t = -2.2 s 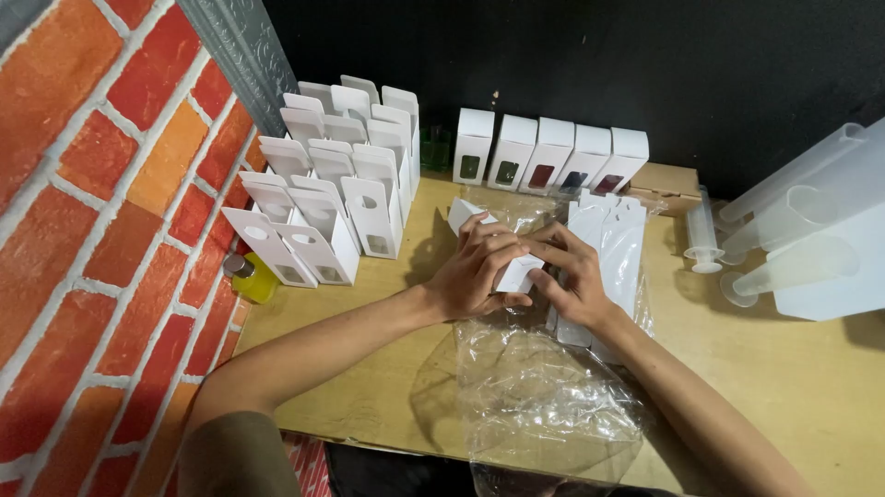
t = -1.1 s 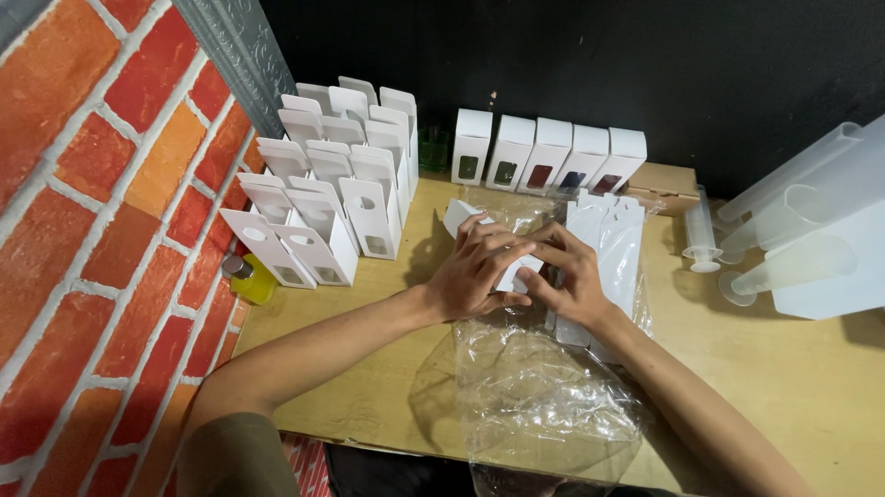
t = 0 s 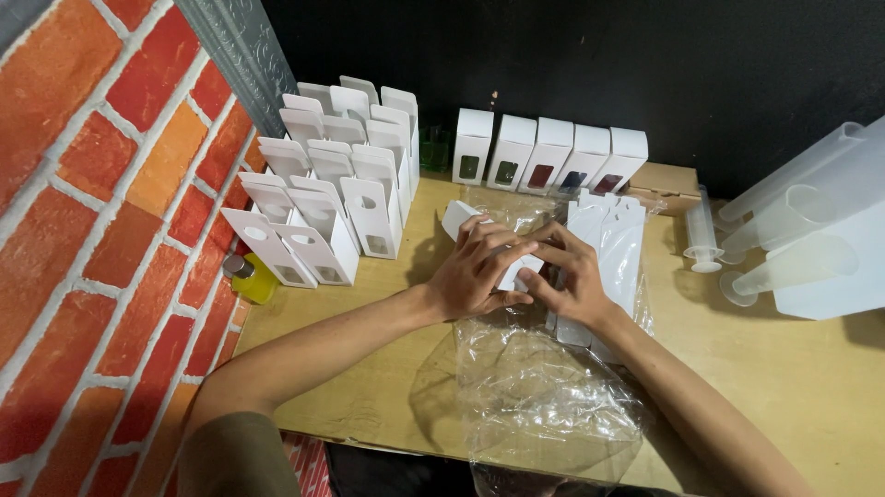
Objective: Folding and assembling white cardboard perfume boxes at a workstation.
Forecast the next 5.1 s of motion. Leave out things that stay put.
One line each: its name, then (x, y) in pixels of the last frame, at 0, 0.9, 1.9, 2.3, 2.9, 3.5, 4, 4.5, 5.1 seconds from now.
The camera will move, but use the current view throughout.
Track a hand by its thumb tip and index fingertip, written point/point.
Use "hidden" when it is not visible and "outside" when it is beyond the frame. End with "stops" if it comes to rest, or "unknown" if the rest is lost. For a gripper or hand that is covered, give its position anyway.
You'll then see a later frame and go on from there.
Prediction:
white cardboard perfume box: (501, 254) (501, 253) (540, 221) (517, 243) (526, 256) stops
left hand: (534, 302)/(536, 245) (535, 304)/(536, 254) (523, 263)/(512, 212) (522, 257)/(509, 208) (525, 271)/(521, 216) (521, 263)/(525, 221) (523, 271)/(524, 226) (519, 272)/(522, 226) (518, 278)/(518, 221)
right hand: (519, 270)/(514, 255) (547, 257)/(513, 236) (538, 264)/(541, 227) (521, 259)/(530, 207) (526, 271)/(525, 209) (521, 268)/(522, 221) stops

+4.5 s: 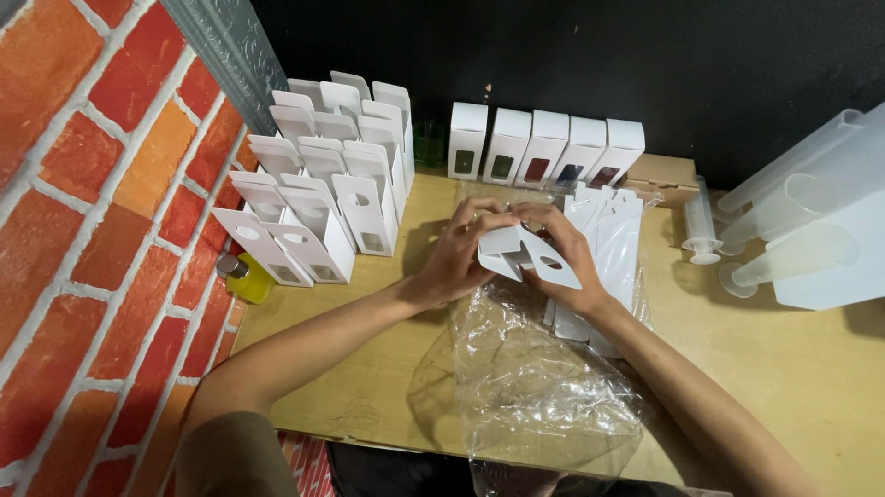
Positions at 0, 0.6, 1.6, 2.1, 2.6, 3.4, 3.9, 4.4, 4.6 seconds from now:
white cardboard perfume box: (523, 254) (519, 251) (524, 265) (524, 273) (524, 271) (526, 208) (512, 231) (512, 230) (512, 217)
left hand: (515, 267)/(517, 221) (513, 273)/(513, 216) (517, 288)/(520, 224) (510, 286)/(520, 239) (512, 287)/(520, 236) (501, 246)/(501, 203) (519, 264)/(506, 212) (518, 264)/(504, 213) (519, 262)/(502, 202)
right hand: (511, 264)/(514, 218) (511, 268)/(520, 217) (544, 300)/(516, 223) (547, 309)/(515, 233) (541, 305)/(515, 230) (514, 249)/(533, 206) (498, 262)/(515, 226) (498, 259)/(513, 224) (503, 261)/(523, 209)

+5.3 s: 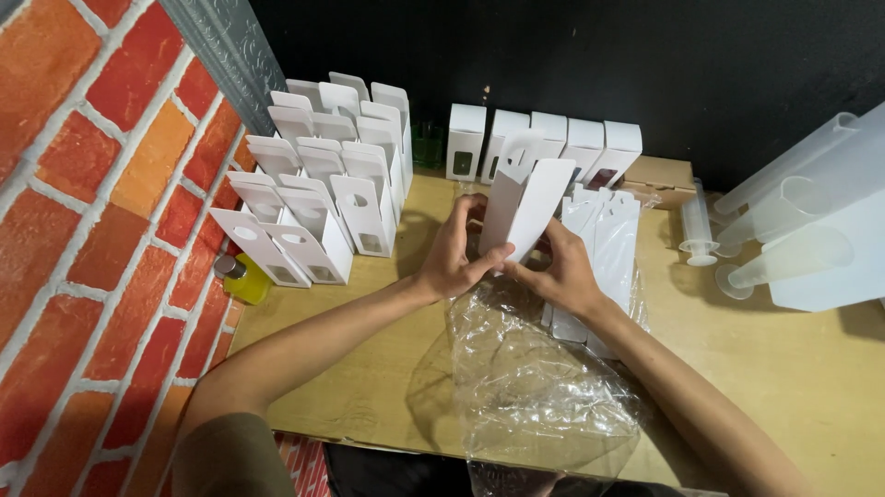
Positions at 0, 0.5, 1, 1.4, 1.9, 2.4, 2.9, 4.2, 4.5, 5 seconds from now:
white cardboard perfume box: (521, 207) (519, 211) (523, 208) (566, 176) (550, 210) (532, 178) (564, 163) (350, 241) (348, 241) (347, 247)
left hand: (517, 254)/(496, 206) (515, 255)/(488, 215) (504, 239)/(499, 195) (492, 252)/(489, 228) (503, 272)/(519, 220) (512, 256)/(492, 213) (529, 285)/(509, 240) (517, 298)/(503, 293) (540, 331)/(524, 318) (535, 356)/(522, 338)
right hand: (495, 262)/(519, 221) (503, 269)/(525, 237) (508, 254)/(518, 213) (539, 228)/(563, 183) (549, 243)/(558, 184) (508, 240)/(534, 198) (523, 223)/(556, 172) (371, 276)/(383, 231) (371, 277)/(387, 238) (397, 221)/(404, 200)

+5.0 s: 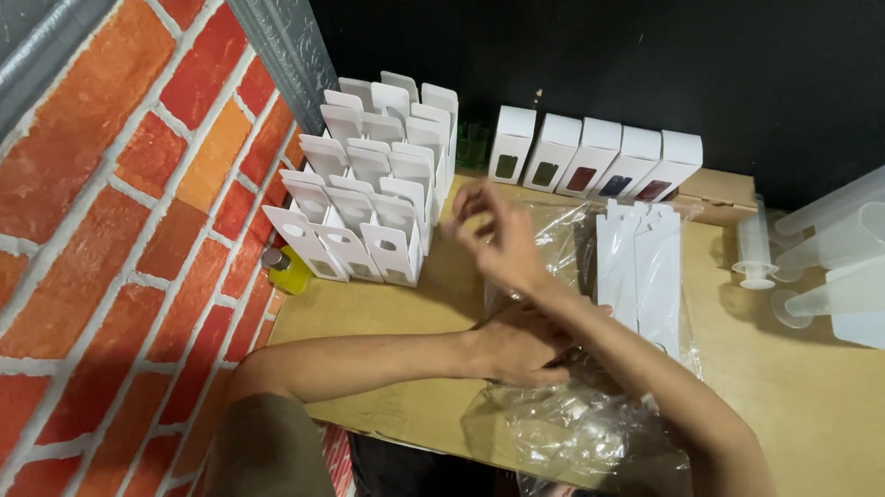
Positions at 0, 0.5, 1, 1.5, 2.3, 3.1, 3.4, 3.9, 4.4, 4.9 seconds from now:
left hand: (573, 376)/(560, 354) (577, 379)/(549, 359) (578, 376)/(549, 356) (576, 372)/(541, 358) (578, 373)/(543, 359) (584, 372)/(550, 357) (579, 375)/(539, 369) (588, 368)/(549, 363) (588, 368)/(551, 360) (580, 371)/(566, 348)
right hand: (445, 230)/(454, 209) (445, 198)/(453, 161) (451, 199)/(449, 164) (439, 218)/(445, 175) (431, 251)/(451, 167) (437, 249)/(460, 161) (423, 290)/(461, 162) (408, 293)/(443, 180) (413, 295)/(447, 178) (484, 312)/(497, 200)

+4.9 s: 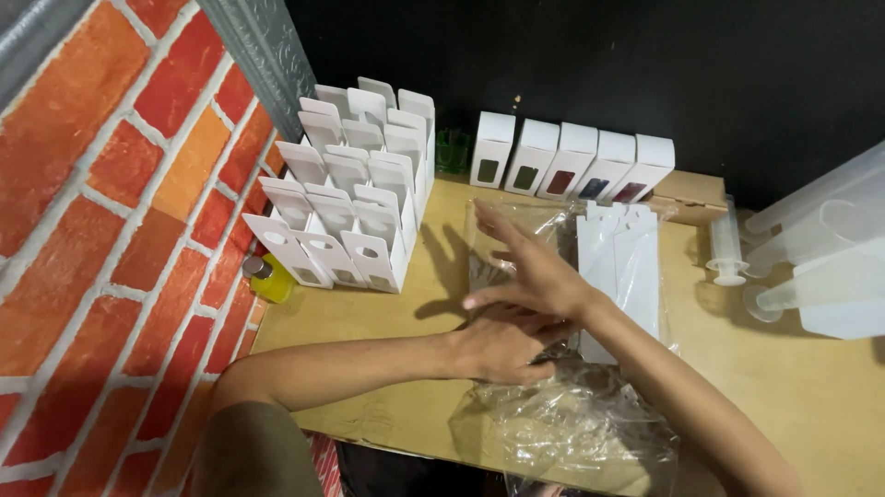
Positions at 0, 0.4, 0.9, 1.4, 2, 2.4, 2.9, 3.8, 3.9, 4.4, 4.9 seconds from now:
flat white cardboard box blank: hidden hidden hidden (623, 277) (626, 268) (620, 277) (621, 271) (621, 270) (617, 273) (614, 302) (648, 332)
clear plastic bag: (567, 380) (556, 386) (552, 345) (548, 352) (570, 335) (567, 335) (563, 332) (559, 334) (557, 334) (558, 334) (561, 367)
left hand: (563, 366)/(550, 345) (561, 348)/(589, 317) (552, 286)/(552, 288) (557, 328)/(566, 282) (547, 304)/(558, 293) (546, 294)/(564, 278) (542, 289)/(564, 264) (542, 289)/(560, 258) (549, 294)/(559, 253) (553, 332)/(560, 267) (524, 336)/(572, 288)
right hand: (467, 311)/(477, 201) (554, 372)/(557, 369) (562, 432)/(563, 440) (566, 351)/(567, 336) (639, 313)/(629, 280) (618, 297)/(635, 303) (580, 372)/(592, 295) (589, 323)/(593, 311) (579, 338)/(580, 321) (589, 350)/(586, 338) (680, 270)/(656, 282)

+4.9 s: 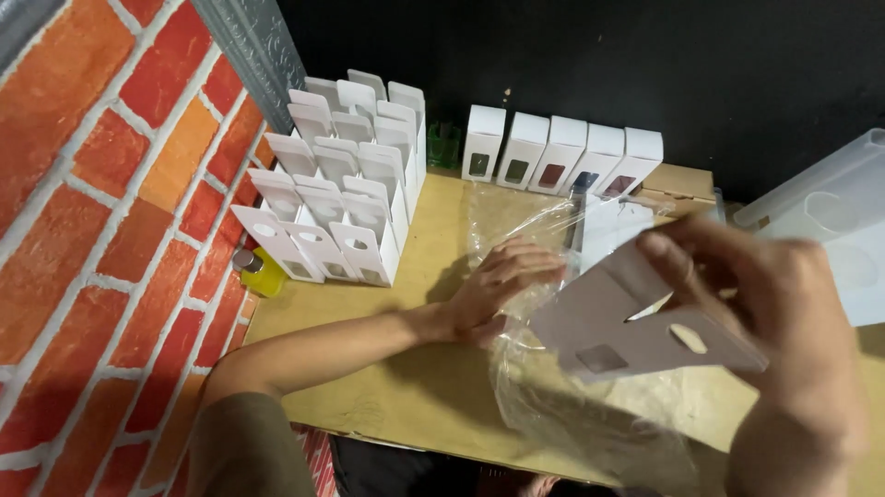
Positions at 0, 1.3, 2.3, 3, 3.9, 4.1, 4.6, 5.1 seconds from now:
flat white cardboard box blank: (629, 315) (576, 266) (552, 227) (580, 211) (583, 207) (585, 209) stops
clear plastic bag: (546, 352) (566, 346) stops
left hand: (512, 324)/(560, 276) (546, 291)/(533, 298) (526, 256)/(529, 245) (534, 266)/(534, 247) (533, 277)/(536, 258) (533, 283)/(535, 260) (534, 286)/(538, 255) (543, 293)/(542, 257)
right hand: (659, 252)/(638, 266) (584, 174)/(561, 190) (576, 245)/(530, 229) (600, 233)/(551, 207) (601, 236)/(555, 215) (596, 244)/(555, 213) (596, 252)/(557, 216) (586, 259)/(545, 219)

